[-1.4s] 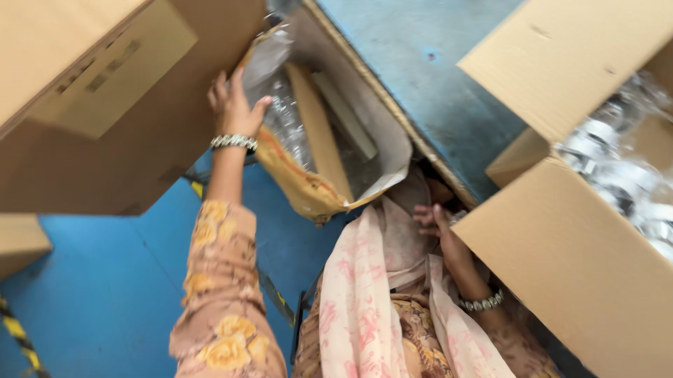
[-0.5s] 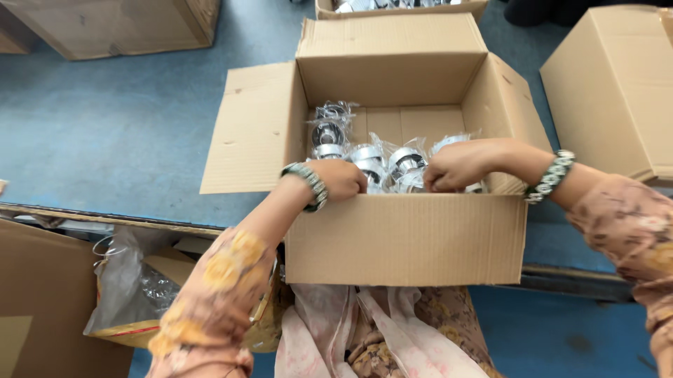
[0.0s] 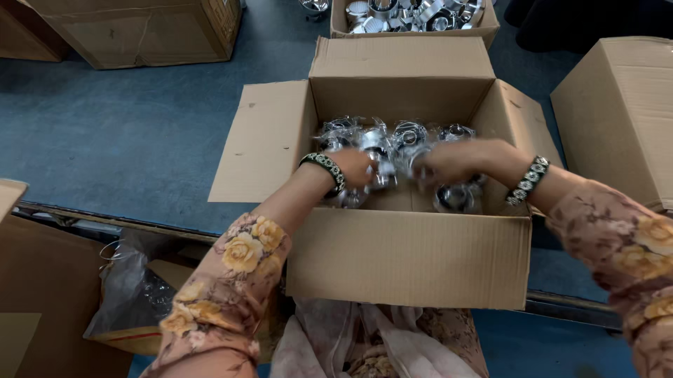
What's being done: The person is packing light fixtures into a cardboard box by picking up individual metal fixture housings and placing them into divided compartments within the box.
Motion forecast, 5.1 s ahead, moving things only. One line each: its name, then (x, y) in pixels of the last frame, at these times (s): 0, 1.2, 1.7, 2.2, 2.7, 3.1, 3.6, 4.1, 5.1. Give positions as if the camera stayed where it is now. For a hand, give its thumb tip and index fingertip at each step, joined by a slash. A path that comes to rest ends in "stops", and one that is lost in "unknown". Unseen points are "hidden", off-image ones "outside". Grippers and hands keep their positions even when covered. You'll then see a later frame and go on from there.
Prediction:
chrome light fixture housing: (372, 145) (370, 119) (368, 113) (385, 123) (387, 129) (368, 106) (374, 115) (376, 117) (372, 109)
left hand: (373, 180)/(379, 172) (374, 140)/(364, 93) (371, 135)/(356, 101) (379, 138)/(387, 124) (377, 140)/(380, 125) (369, 121)/(361, 109) (385, 138)/(361, 111) (374, 118)/(373, 98) (359, 96)/(353, 96)
right hand: (420, 183)/(418, 179) (379, 129)/(376, 112) (391, 99)/(389, 99) (393, 93)/(393, 93) (389, 96)/(389, 99) (386, 97)/(375, 94) (387, 104)/(379, 97) (384, 107)/(386, 101) (394, 90)/(394, 91)

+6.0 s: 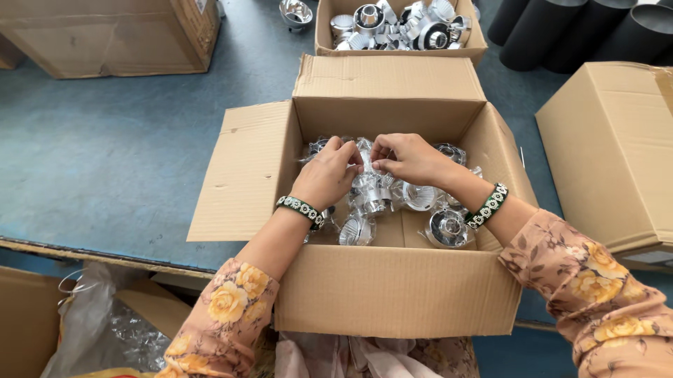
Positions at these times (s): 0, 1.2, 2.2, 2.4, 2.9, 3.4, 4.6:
chrome light fixture housing: (363, 158) (361, 170) (357, 157) (359, 132) (367, 123) (366, 124) (353, 130)
left hand: (358, 168)/(354, 161) (355, 184)/(366, 163) (346, 162)/(341, 147) (353, 149)/(338, 128) (367, 174)/(345, 105) (351, 149)/(343, 114) (349, 140)/(342, 134)
right hand: (375, 165)/(376, 161) outside (369, 155)/(369, 144) (385, 138)/(377, 134) (391, 113)/(390, 105) (390, 100)/(393, 99) (363, 141)/(367, 124)

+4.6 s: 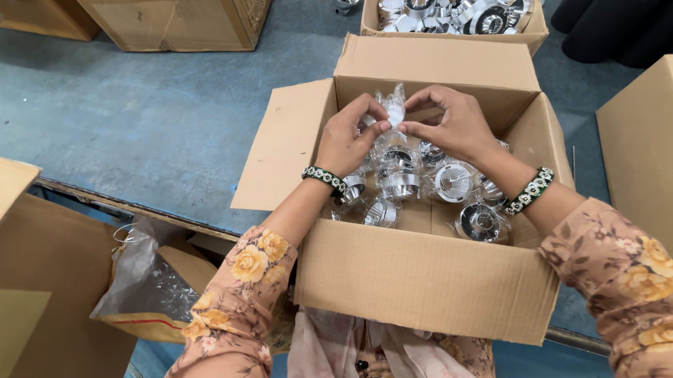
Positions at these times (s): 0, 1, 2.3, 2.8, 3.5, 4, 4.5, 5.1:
chrome light fixture housing: (392, 113) (405, 130) (402, 130) (394, 151) (394, 151) (395, 153) (399, 134) outside
clear plastic wrapper: hidden hidden hidden hidden hidden hidden (409, 110) (384, 162)
left hand: (387, 124)/(381, 118) (396, 129)/(391, 113) (381, 128)/(376, 127) (379, 122)/(373, 123) (403, 169)/(388, 127) (395, 181)/(382, 141) (399, 162)/(385, 137) (386, 173)/(395, 138)
right hand: (403, 126)/(408, 108) (413, 116)/(408, 113) (440, 92)/(441, 89) (414, 134)/(407, 125) (414, 159)/(410, 145) (398, 167)/(413, 150) (409, 146)/(409, 123) outside

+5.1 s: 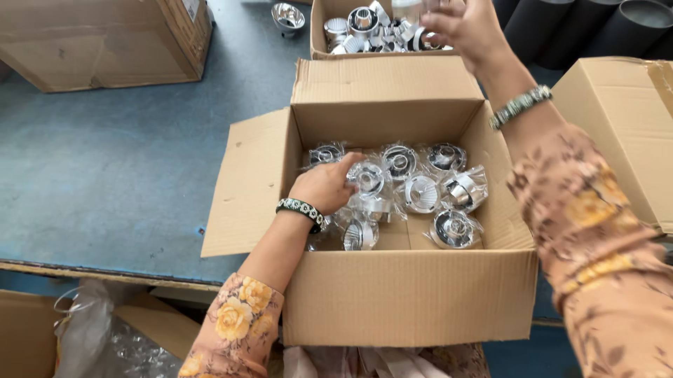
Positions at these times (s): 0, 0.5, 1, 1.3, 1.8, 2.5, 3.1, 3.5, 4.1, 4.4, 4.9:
chrome light fixture housing: (408, 8) (383, 29) stops
chrome light fixture housing: (367, 178) (367, 178) (367, 178) (375, 150) (376, 121) (365, 122) (368, 144) (374, 138) (351, 109) (365, 128) (353, 119)
clear plastic wrapper: (352, 176) (341, 133) (349, 159) (348, 171) (335, 179) (343, 159) (352, 188) (350, 189) (341, 173) (342, 177) (344, 183)
left hand: (356, 187)/(360, 153) (331, 120)/(324, 127) (342, 151)/(347, 134) (351, 151)/(353, 152) (355, 158)/(329, 121) (366, 161)/(342, 104) (378, 171)/(350, 119) (374, 164)/(358, 113) (362, 138)/(331, 89) (365, 159)/(342, 102) (368, 145)/(331, 93)
right hand: (424, 20)/(428, 3) (378, 101)/(375, 92) (380, 186)/(359, 162) (383, 165)/(361, 132) (386, 124)/(379, 100) (375, 127)/(369, 110) (362, 140)/(361, 133) (375, 126)/(371, 126) (383, 91)/(376, 92) (369, 115)/(369, 116) (389, 88)/(380, 100)

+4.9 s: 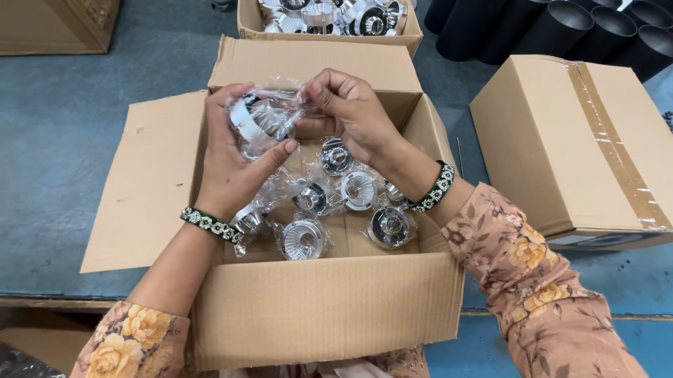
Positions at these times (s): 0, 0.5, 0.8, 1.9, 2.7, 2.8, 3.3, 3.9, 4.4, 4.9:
chrome light fixture housing: (261, 122) (293, 122) (290, 124) outside outside stops
chrome light fixture housing: hidden hidden hidden (263, 173) (263, 173) (263, 173) (275, 189) (293, 116) (301, 145) (297, 113)
clear plastic wrapper: (269, 189) (258, 190) (263, 178) (290, 167) (236, 135) (241, 141) (241, 134) (271, 157) (280, 206) (284, 192)
left hand: (295, 146)/(250, 87) (276, 149)/(277, 105) (279, 138)/(279, 113) (284, 195)/(304, 174) (236, 117)/(219, 125) (235, 129)/(219, 121) (235, 133)/(244, 126) (313, 174)/(270, 89) (313, 173)/(290, 119) (314, 140)/(274, 111)
right hand: (318, 83)/(310, 95) (326, 74)/(324, 83) (311, 94)/(309, 87) outside (280, 148)/(276, 119) (281, 185)/(271, 163) (291, 209)/(264, 183) (303, 150)/(304, 111) (308, 139)/(317, 137) (311, 90)/(319, 93)

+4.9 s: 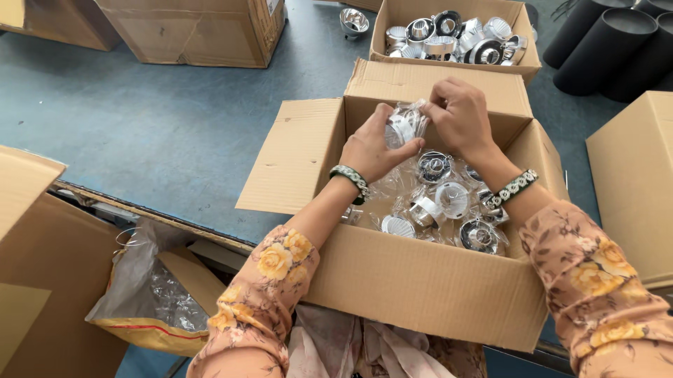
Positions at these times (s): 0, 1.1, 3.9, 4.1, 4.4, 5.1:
chrome light fixture housing: (404, 128) (392, 139) hidden hidden hidden (484, 60)
chrome light fixture housing: (452, 200) (452, 200) hidden (465, 174) (440, 180) (433, 145)
left hand: (421, 146)/(391, 120) (403, 165)/(389, 113) (261, 309)/(257, 293) (269, 303)/(266, 290) (269, 299)/(270, 289) (378, 200)/(356, 165)
right hand: (425, 107)/(431, 110) (421, 140)/(414, 125) unknown

